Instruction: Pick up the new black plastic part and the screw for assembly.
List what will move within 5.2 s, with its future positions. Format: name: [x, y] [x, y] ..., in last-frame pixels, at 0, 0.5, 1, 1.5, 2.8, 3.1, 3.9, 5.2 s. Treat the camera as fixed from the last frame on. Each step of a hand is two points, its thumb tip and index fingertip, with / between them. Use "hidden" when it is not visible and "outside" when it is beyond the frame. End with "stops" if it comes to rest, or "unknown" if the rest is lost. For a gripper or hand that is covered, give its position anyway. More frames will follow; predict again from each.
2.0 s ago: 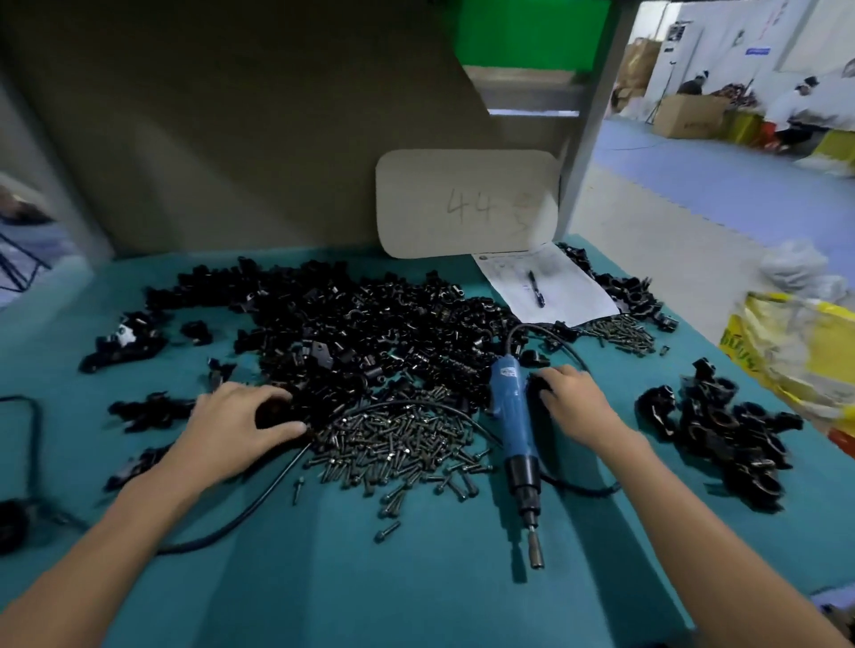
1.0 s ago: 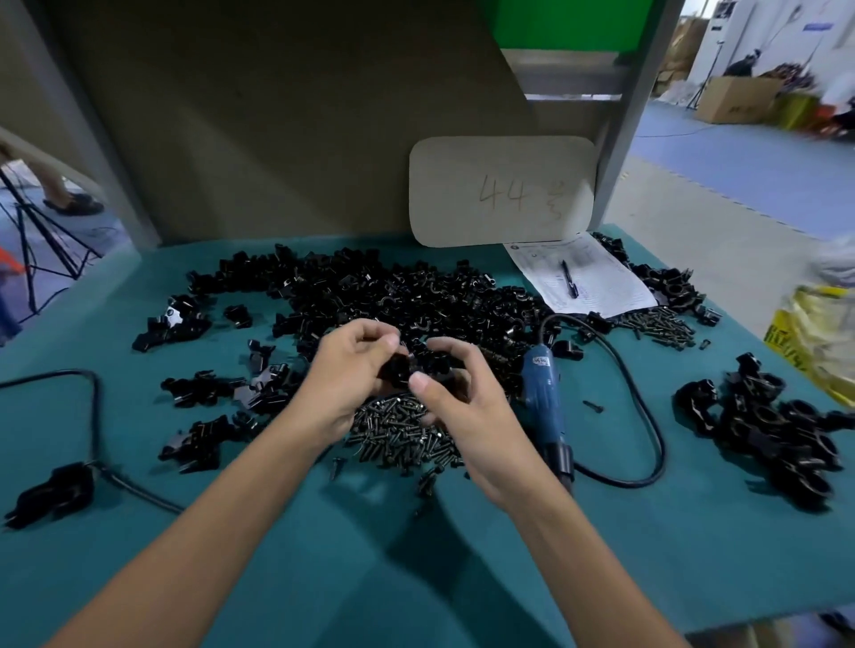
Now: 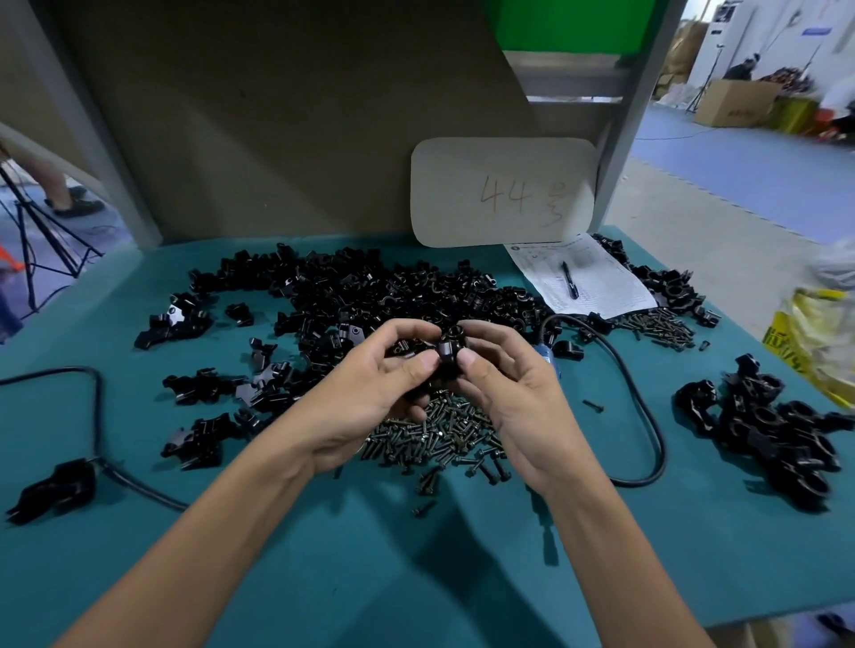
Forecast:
small black clamp cap: [450, 350] [446, 341] [453, 329] [459, 320] [446, 329] [443, 330] [436, 335] [430, 349]
left hand: [437, 357]/[444, 340] [449, 361]/[445, 326] [460, 352]/[450, 312] [458, 347]/[451, 307] [463, 348]/[448, 306] [460, 350]/[446, 307] [452, 353]/[442, 313] [439, 369]/[426, 329]
right hand: [457, 354]/[457, 327] [461, 345]/[456, 323] [471, 342]/[461, 313] [473, 342]/[462, 303] [464, 352]/[455, 320] [460, 352]/[451, 322] [455, 356]/[445, 328] [491, 344]/[460, 341]

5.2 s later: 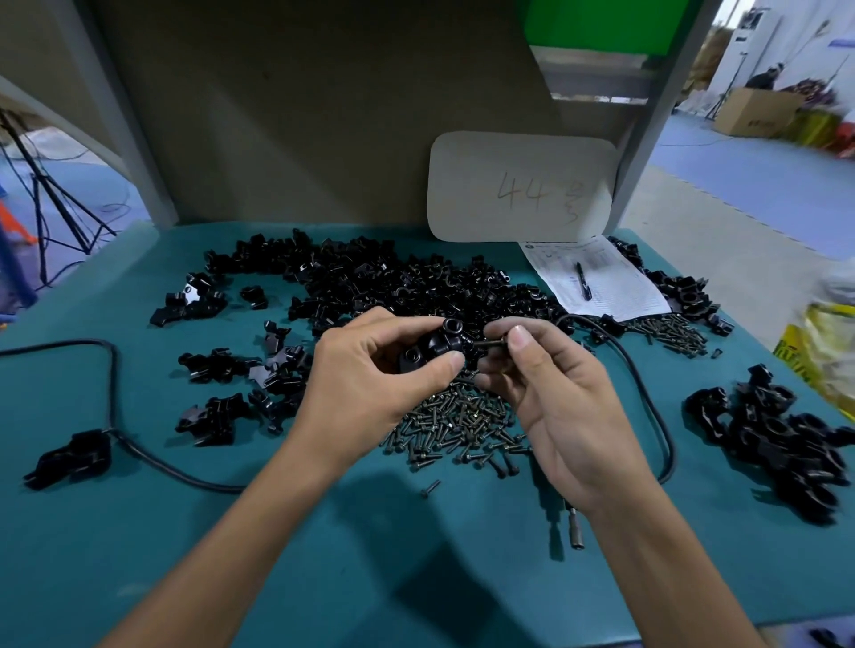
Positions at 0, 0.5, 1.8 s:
black plastic bracket body: [425, 350] [426, 359] [426, 373]
small black clamp cap: [454, 338] [458, 347] [457, 360]
left hand: [462, 358]/[451, 318] [461, 369]/[454, 331] [464, 382]/[457, 341]
right hand: [515, 336]/[486, 331] [486, 341]/[470, 340] [474, 341]/[487, 390]

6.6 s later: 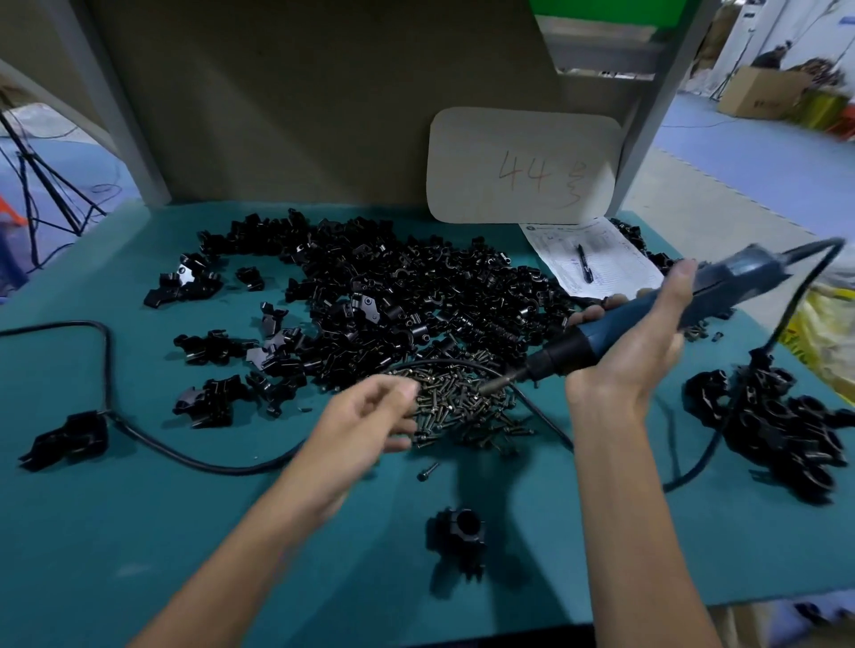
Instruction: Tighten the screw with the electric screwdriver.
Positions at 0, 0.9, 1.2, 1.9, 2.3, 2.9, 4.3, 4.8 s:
blue electric screwdriver: [635, 321] [548, 368] [571, 407] stops
black plastic bracket body: [461, 541] [430, 422] [388, 407] [401, 392] [416, 393] [401, 384] [396, 387] [411, 390]
metal screw: hidden hidden hidden [478, 371] [453, 377] hidden [432, 373] hidden
left hand: [415, 380]/[426, 391] [446, 435]/[450, 429] [421, 426]/[404, 391] [433, 416]/[424, 385] [442, 429]/[411, 348] [418, 364]/[396, 345] [418, 384]/[409, 352] [436, 399]/[419, 372]
right hand: [675, 267]/[640, 293] [527, 387]/[547, 355] [429, 460]/[418, 446] [493, 375]/[480, 360] [466, 373]/[453, 368] [443, 400]/[437, 406] [450, 374]/[437, 360] [441, 369]/[449, 400]

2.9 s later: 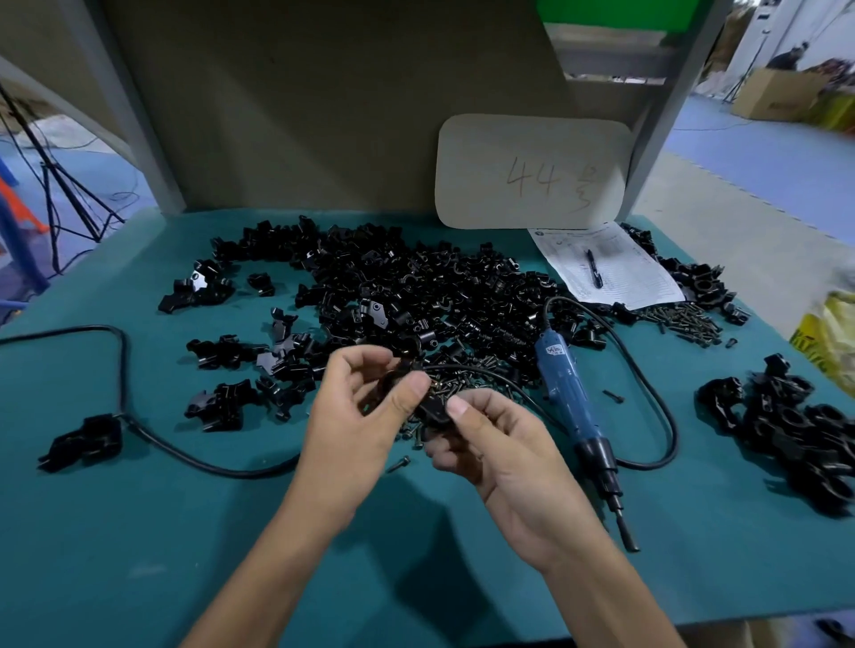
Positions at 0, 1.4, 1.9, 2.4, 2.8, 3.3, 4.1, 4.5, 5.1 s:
blue electric screwdriver: [580, 418] [580, 418] [580, 418] [580, 418] [580, 418] [578, 416] [552, 374] [546, 377] [542, 373]
black plastic bracket body: [407, 390] [403, 394] [417, 397] [456, 374] [491, 314] [419, 354] [417, 415] stops
left hand: [424, 371]/[403, 351] [425, 391]/[416, 358] [442, 405]/[426, 379] [478, 358]/[455, 349] [508, 320]/[492, 285] [435, 357]/[418, 342] [424, 416]/[407, 406] [428, 417]/[409, 402] [425, 417]/[402, 410]
right hand: [449, 406]/[444, 412] [457, 381]/[444, 367] [448, 376]/[455, 407] [468, 347]/[494, 377] [520, 301]/[528, 332] [543, 385]/[578, 359] [600, 338]/[556, 348] [586, 342]/[555, 350] [580, 344]/[545, 349]

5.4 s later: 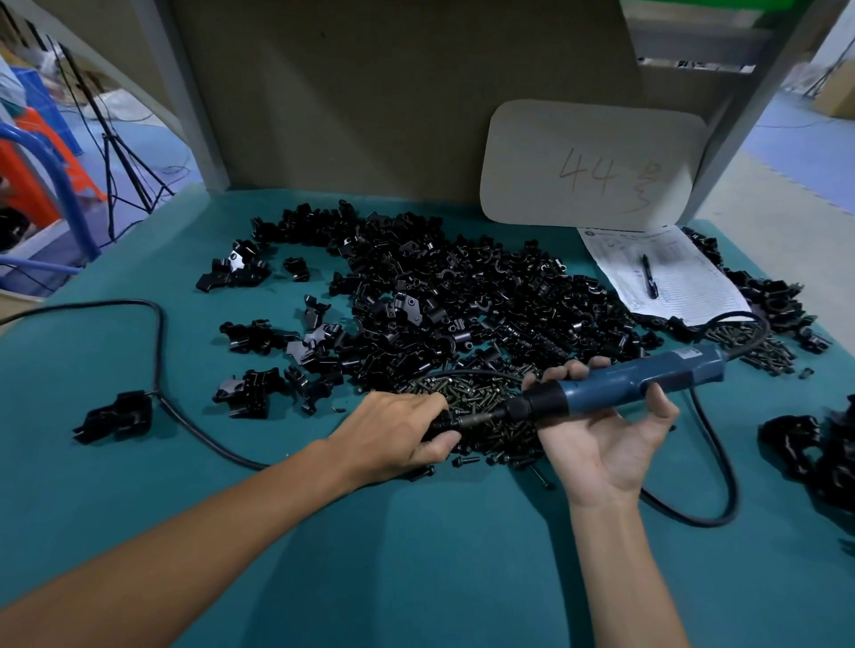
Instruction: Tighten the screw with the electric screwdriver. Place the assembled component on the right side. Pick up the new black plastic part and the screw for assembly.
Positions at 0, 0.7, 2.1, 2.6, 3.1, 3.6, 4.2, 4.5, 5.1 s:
blue electric screwdriver: [594, 391] [584, 396] [584, 391] [604, 404] [612, 448] stops
black plastic bracket body: [440, 424] [441, 426] [435, 424] [454, 336] [684, 389] outside hidden hidden hidden
black plastic bracket body: hidden hidden hidden hidden hidden hidden [284, 338] [280, 304] [398, 300]
small black clamp cap: hidden hidden hidden hidden hidden hidden hidden [620, 360] [560, 341]
left hand: [455, 427]/[426, 419] [459, 434]/[432, 416] [455, 427]/[432, 414] [484, 336]/[455, 327] [616, 393]/[608, 336] [340, 325]/[308, 333] [299, 340]/[291, 328] [306, 303]/[307, 301] [414, 310]/[404, 272]
right hand: [641, 377]/[598, 363] [636, 368]/[589, 372] [633, 362]/[585, 365] [581, 424]/[606, 422] [720, 383]/[719, 354] outside [610, 357]/[606, 329] [616, 364]/[633, 354] [555, 346]/[535, 327]

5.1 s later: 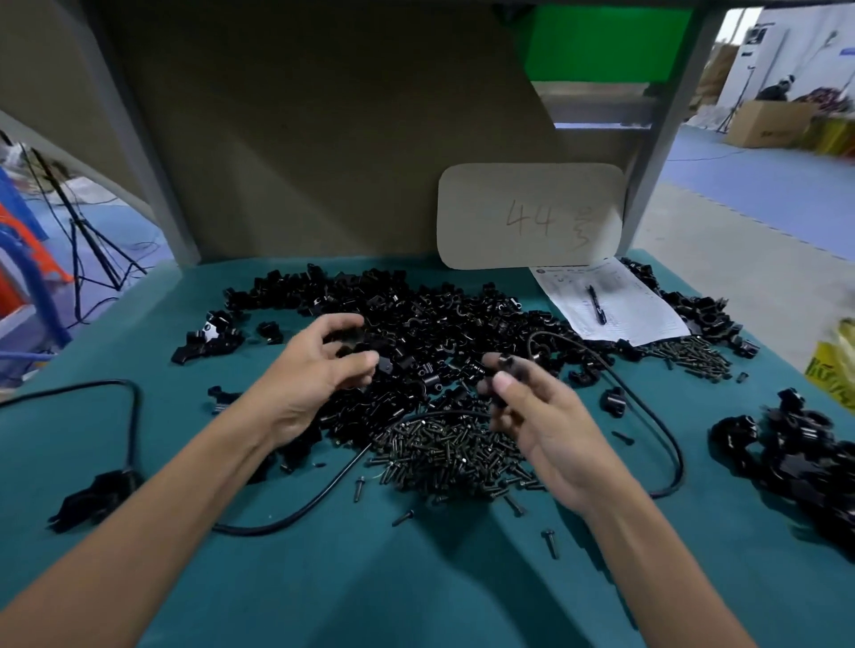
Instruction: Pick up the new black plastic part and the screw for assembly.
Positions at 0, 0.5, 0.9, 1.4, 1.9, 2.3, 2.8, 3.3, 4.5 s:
black plastic bracket body: [363, 353] [399, 356] [424, 386] [412, 380] [416, 382] [412, 379] [388, 373] [364, 376] [392, 386]
small black clamp cap: [508, 374] [471, 372] [468, 379] [456, 367] [459, 367] [456, 361] [427, 355] [404, 358] [435, 367]
left hand: [378, 360]/[367, 327] [414, 354]/[429, 337] [448, 395]/[466, 345] [456, 389]/[454, 348] [464, 391]/[455, 343] [460, 387]/[452, 338] [433, 374]/[426, 332] [409, 378]/[405, 338] [436, 389]/[433, 341]
right hand: [503, 379]/[486, 363] [471, 369]/[470, 341] [473, 350]/[438, 366] [467, 353]/[424, 371] [472, 352]/[426, 375] [473, 346]/[426, 364] [429, 385]/[400, 396] [436, 436]/[435, 435] [451, 361]/[462, 403]

